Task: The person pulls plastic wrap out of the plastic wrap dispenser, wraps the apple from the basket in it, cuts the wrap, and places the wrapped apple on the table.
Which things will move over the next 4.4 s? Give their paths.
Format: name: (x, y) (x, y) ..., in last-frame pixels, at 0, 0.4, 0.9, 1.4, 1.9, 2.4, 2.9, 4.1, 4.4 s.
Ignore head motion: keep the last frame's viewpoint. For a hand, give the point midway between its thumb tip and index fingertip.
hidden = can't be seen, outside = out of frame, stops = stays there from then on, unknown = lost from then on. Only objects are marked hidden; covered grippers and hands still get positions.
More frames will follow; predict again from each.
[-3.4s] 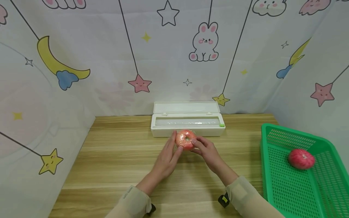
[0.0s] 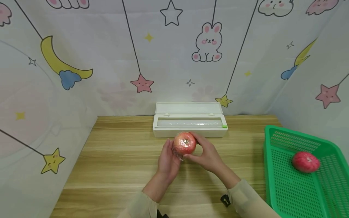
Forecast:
plastic-wrapped orange-red apple: (185, 144) (185, 143) (184, 146) (184, 147) (179, 147) (169, 148) (164, 151) (149, 153) (137, 152)
left hand: (172, 138) (171, 139) (172, 139) (172, 138) (166, 136) (163, 146) (161, 148) (147, 150) (136, 149)
right hand: (182, 144) (183, 144) (182, 146) (182, 147) (176, 146) (168, 146) (165, 147) (151, 150) (139, 149)

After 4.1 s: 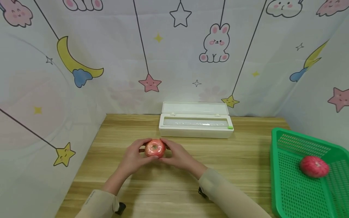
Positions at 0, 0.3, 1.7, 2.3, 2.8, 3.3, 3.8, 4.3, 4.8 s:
plastic-wrapped orange-red apple: (155, 149) (144, 148) (131, 149) (133, 149) (134, 145) stops
left hand: (153, 147) (142, 146) (128, 146) (132, 142) (147, 133) (164, 128) (170, 127) stops
right hand: (157, 148) (145, 147) (135, 147) (150, 144) (172, 136) (203, 127) (214, 129) stops

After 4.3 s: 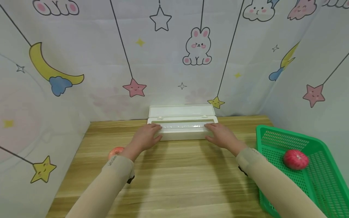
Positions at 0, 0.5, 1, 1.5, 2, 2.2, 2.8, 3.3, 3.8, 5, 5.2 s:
clear plastic wrap sheet: hidden hidden hidden hidden (183, 126) (183, 126) (183, 124) (183, 122) (183, 119) (183, 114) (184, 113)
left hand: (159, 132) (159, 132) (159, 132) (158, 130) (158, 129) (157, 128) (157, 124) (157, 121) (157, 117) (152, 106) (151, 104)
right hand: (202, 131) (202, 132) (202, 132) (202, 130) (202, 128) (202, 128) (202, 124) (202, 120) (202, 116) (208, 105) (209, 103)

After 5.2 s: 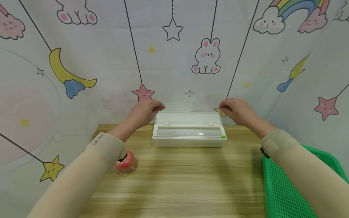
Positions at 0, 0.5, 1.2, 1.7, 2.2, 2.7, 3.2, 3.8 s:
clear plastic wrap sheet: (191, 119) (191, 116) (193, 109) (194, 106) (195, 103) (195, 107) (195, 131) (192, 164)
left hand: (160, 110) (157, 103) (155, 90) (152, 83) (150, 77) (146, 85) (142, 131) (145, 185)
right hand: (217, 110) (220, 102) (226, 90) (230, 84) (235, 76) (242, 88) (244, 133) (238, 183)

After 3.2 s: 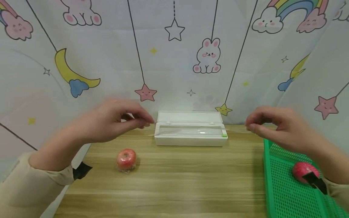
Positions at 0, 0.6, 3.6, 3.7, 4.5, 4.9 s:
clear plastic wrap sheet: (196, 127) (194, 160) (192, 181) (192, 181) (192, 177) (192, 177)
left hand: (146, 126) (148, 178) (150, 214) (150, 214) (153, 192) (157, 179)
right hand: (244, 129) (239, 177) unknown

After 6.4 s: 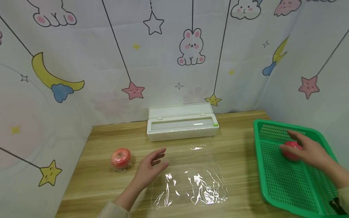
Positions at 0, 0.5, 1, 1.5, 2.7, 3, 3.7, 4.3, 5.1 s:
deep pink-red apple: (292, 151) (293, 150) (293, 150) (291, 149) (286, 136) (269, 129) (221, 134) (193, 143) (184, 151)
left hand: (164, 155) (162, 158) (161, 160) (161, 161) (160, 162) (160, 162) (161, 157) (172, 148) (179, 150)
right hand: (279, 137) (286, 143) (288, 144) (287, 144) (283, 135) (266, 129) (219, 133) (192, 142) (182, 150)

